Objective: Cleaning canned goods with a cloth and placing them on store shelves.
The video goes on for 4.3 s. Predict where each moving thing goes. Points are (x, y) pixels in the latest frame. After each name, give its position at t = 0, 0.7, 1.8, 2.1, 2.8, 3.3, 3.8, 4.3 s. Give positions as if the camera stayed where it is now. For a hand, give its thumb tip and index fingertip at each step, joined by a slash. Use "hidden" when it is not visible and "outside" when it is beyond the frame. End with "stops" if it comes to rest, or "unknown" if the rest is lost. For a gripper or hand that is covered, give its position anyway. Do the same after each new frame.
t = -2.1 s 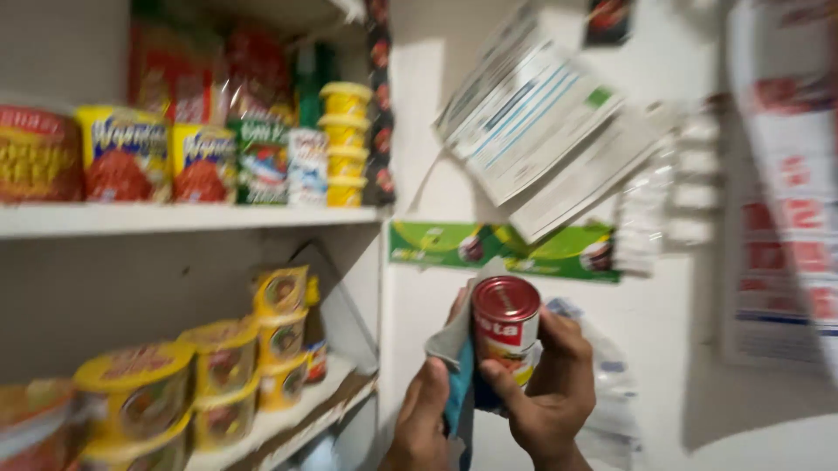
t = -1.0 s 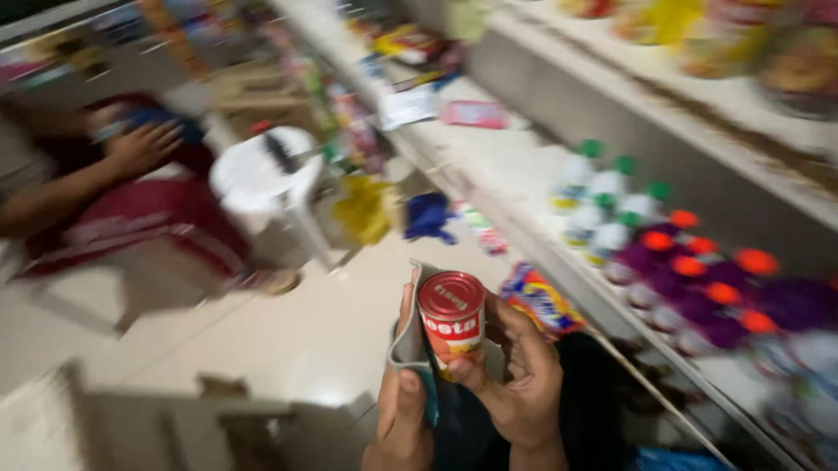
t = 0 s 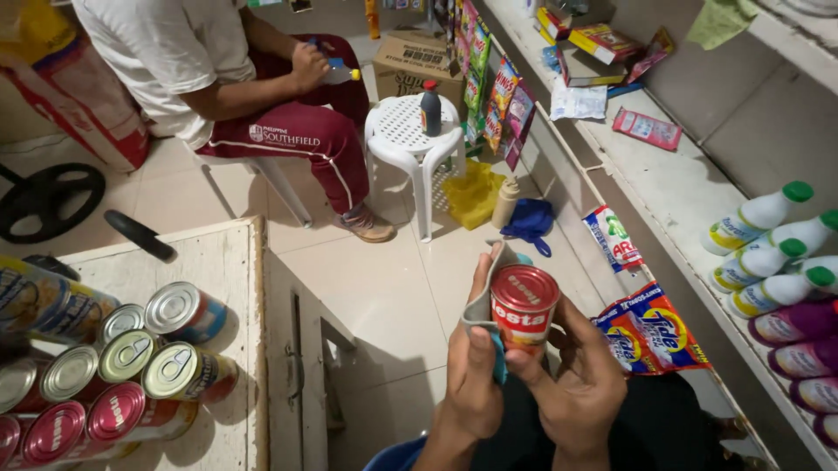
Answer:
red Fiesta can: (524, 311) (537, 330) (567, 360) (563, 358) (558, 351) (564, 352) (575, 354) (536, 374)
blue and grey cloth: (483, 311) (499, 325) (537, 327) (531, 324) (532, 321) (528, 318) (523, 319) (510, 334)
left hand: (479, 330)/(488, 258) (493, 349)/(503, 267) (505, 345)/(559, 303) (505, 344)/(560, 322) (489, 352)/(543, 328) (484, 348)/(532, 318) (490, 345)/(534, 321) (480, 355)/(533, 327)
right hand: (510, 361)/(553, 299) (525, 386)/(569, 315) (560, 389)/(594, 323) (549, 380)/(588, 321) (552, 382)/(584, 323) (549, 377)/(587, 326) (560, 374)/(593, 326) (552, 387)/(553, 330)

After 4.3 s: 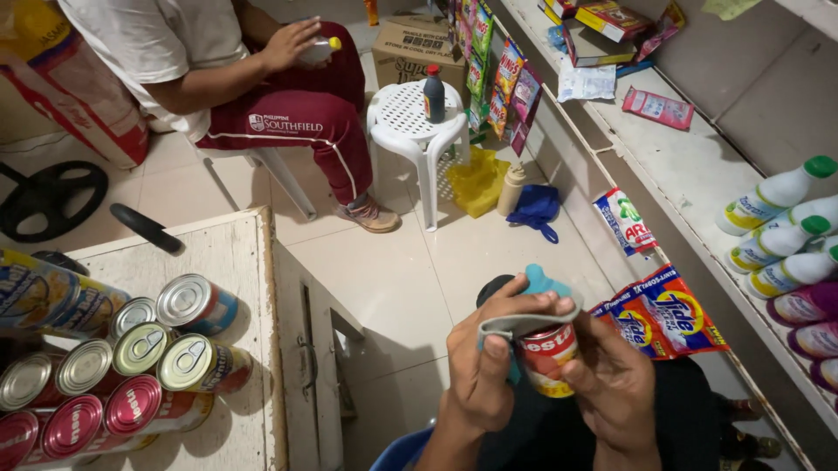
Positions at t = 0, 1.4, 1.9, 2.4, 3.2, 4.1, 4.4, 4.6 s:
red Fiesta can: (550, 357) (590, 355) (605, 332) (586, 345) (583, 340) (585, 348) (581, 348) (581, 356)
blue and grey cloth: (526, 314) (572, 306) (563, 304) (539, 318) (536, 315) (540, 323) (537, 325) (547, 326)
left hand: (497, 336)/(549, 307) (549, 358)/(590, 328) (542, 347)/(581, 317) (540, 336)/(579, 307) (529, 325)/(567, 290) (537, 332)/(580, 301) (539, 334)/(584, 303) (538, 345)/(590, 315)
right hand: (567, 370)/(566, 313) (576, 366)/(613, 309) (584, 360)/(624, 303) (581, 378)/(611, 313) (578, 375)/(610, 314) (584, 382)/(609, 319) (577, 382)/(606, 322) (568, 386)/(601, 326)

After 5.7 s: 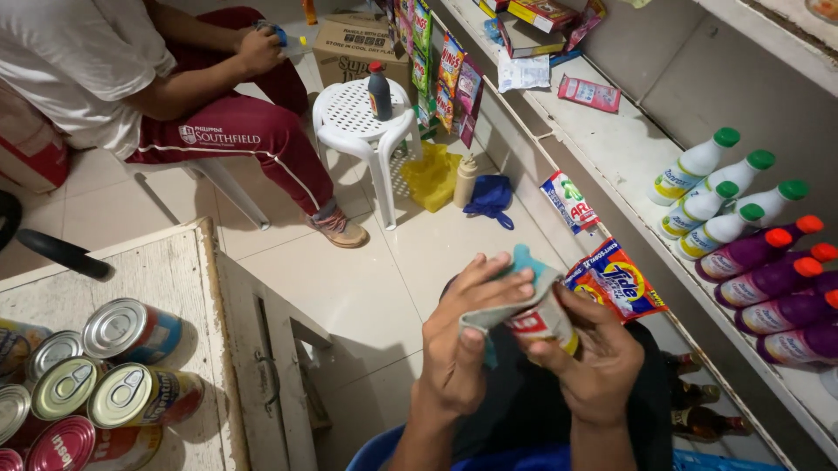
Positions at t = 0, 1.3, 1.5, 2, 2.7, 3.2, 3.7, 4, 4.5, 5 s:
red Fiesta can: (542, 324) (566, 317) (579, 306) (574, 307) (562, 292) (565, 291) (560, 292) (551, 294) stops
blue and grey cloth: (508, 298) (544, 282) (551, 276) (547, 283) (530, 288) (539, 310) stops
left hand: (477, 323)/(530, 289) (540, 320)/(548, 259) (538, 322)/(542, 247) (527, 343)/(543, 249) (540, 338)/(516, 245) (545, 313)/(518, 244) (562, 322)/(525, 247) (551, 316)/(517, 244) (545, 320)/(525, 247) (529, 311)/(525, 246)
right hand: (535, 350)/(564, 294) (560, 339)/(591, 284) (584, 331)/(607, 281) (575, 331)/(600, 277) (540, 345)/(577, 271) (544, 347)/(585, 276) (546, 349)/(588, 279) (548, 362)/(584, 282) (553, 355)/(588, 285) (550, 353)/(583, 286)

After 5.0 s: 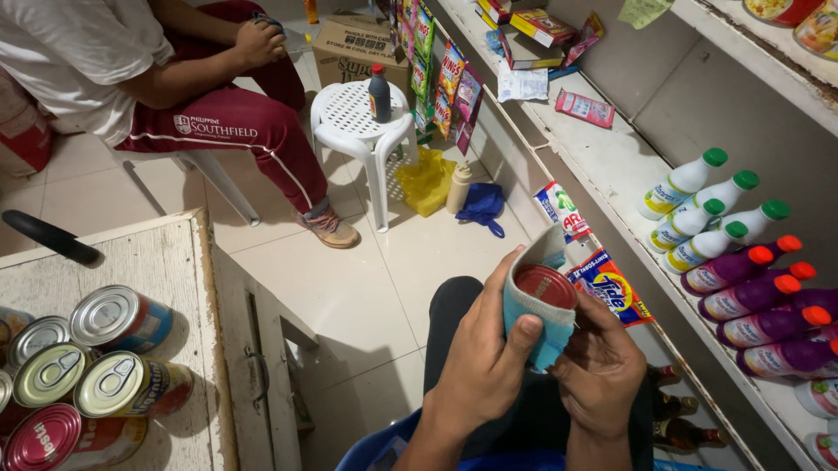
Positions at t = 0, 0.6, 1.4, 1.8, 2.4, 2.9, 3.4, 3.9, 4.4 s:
red Fiesta can: (545, 300) (536, 301) (540, 315) (523, 320) (514, 312) (509, 307) (485, 306) (486, 310) (495, 312)
blue and grey cloth: (536, 317) (532, 316) (526, 323) (517, 316) (509, 308) (502, 299) (486, 291) (469, 294) (465, 292)
left hand: (530, 314)/(524, 251) (520, 312)/(521, 251) (563, 353)/(544, 285) (544, 351)/(525, 291) (530, 339)/(512, 285) (525, 333)/(507, 278) (490, 312)/(486, 271) (465, 303)/(484, 280) (441, 303)/(481, 274)
right hand: (543, 359)/(576, 293) (541, 358)/(569, 292) (553, 343)/(574, 309) (576, 330)/(580, 317) (584, 316)/(596, 296) (582, 308)/(594, 304) (558, 341)/(559, 336) (528, 340)/(524, 308) (496, 357)/(525, 298)

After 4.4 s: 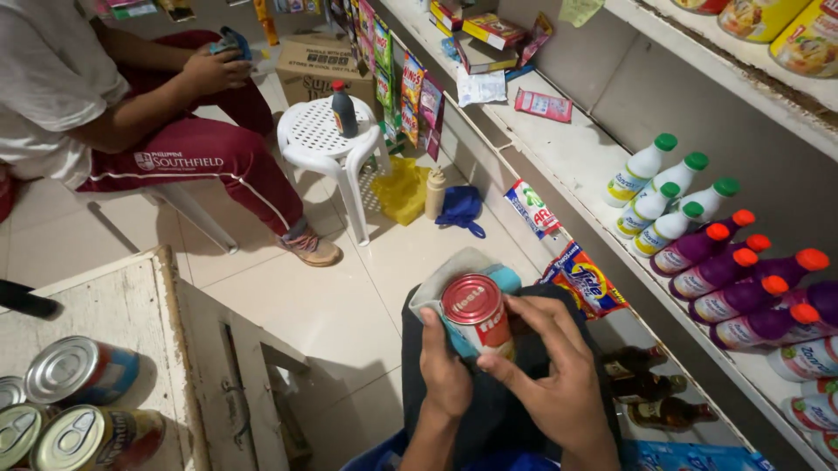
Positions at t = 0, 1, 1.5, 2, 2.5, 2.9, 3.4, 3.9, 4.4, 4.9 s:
red Fiesta can: (477, 318) (500, 324) (491, 309) (493, 316) (518, 310) (510, 308) (511, 321) (504, 342) (463, 340) (371, 344)
blue and grey cloth: (446, 301) (451, 307) (440, 312) (441, 310) (460, 313) (460, 306) (465, 304) (467, 322) (417, 319) (317, 352)
left hand: (423, 316)/(460, 281) (448, 352)/(476, 324) (437, 352)/(455, 295) (438, 337)/(458, 281) (456, 343)/(481, 278) (451, 339)/(479, 282) (454, 342)/(487, 274) (433, 357)/(493, 306) (385, 356)/(426, 288) (349, 399)/(378, 363)
right hand: (481, 364)/(504, 301) (490, 378)/(512, 308) (483, 355)/(509, 293) (483, 359)/(511, 294) (509, 354)/(539, 292) (501, 353)/(530, 287) (502, 356)/(534, 295) (504, 371)/(522, 312) (467, 378)/(480, 311) (404, 395)/(391, 314)

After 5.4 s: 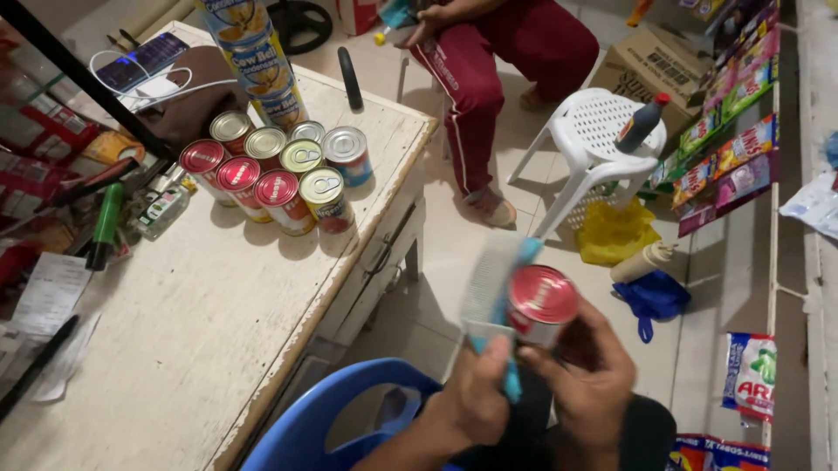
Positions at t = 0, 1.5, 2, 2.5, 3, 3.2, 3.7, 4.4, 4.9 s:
red Fiesta can: (541, 306) (636, 306) (724, 407) (679, 386) (674, 408) (645, 398) (695, 401) (698, 403) (712, 400)
blue and grey cloth: (494, 301) (588, 299) (683, 357) (640, 351) (662, 352) (654, 334) (643, 352) (639, 362) (667, 352)
left hand: (501, 347)/(533, 316) (586, 332)/(619, 313) (657, 379)/(705, 395) (618, 374)/(667, 386) (640, 369)/(693, 368) (623, 347)/(677, 348) (618, 369)/(671, 382) (605, 373)/(649, 382) (646, 358)/(710, 350)
right hand: (523, 361)/(562, 296) (600, 338)/(661, 305) (671, 425)/(740, 421) (635, 393)/(697, 397) (622, 418)/(696, 401) (592, 414)/(676, 401) (636, 405)/(729, 407) (661, 425)/(745, 426) (652, 400)/(726, 404)

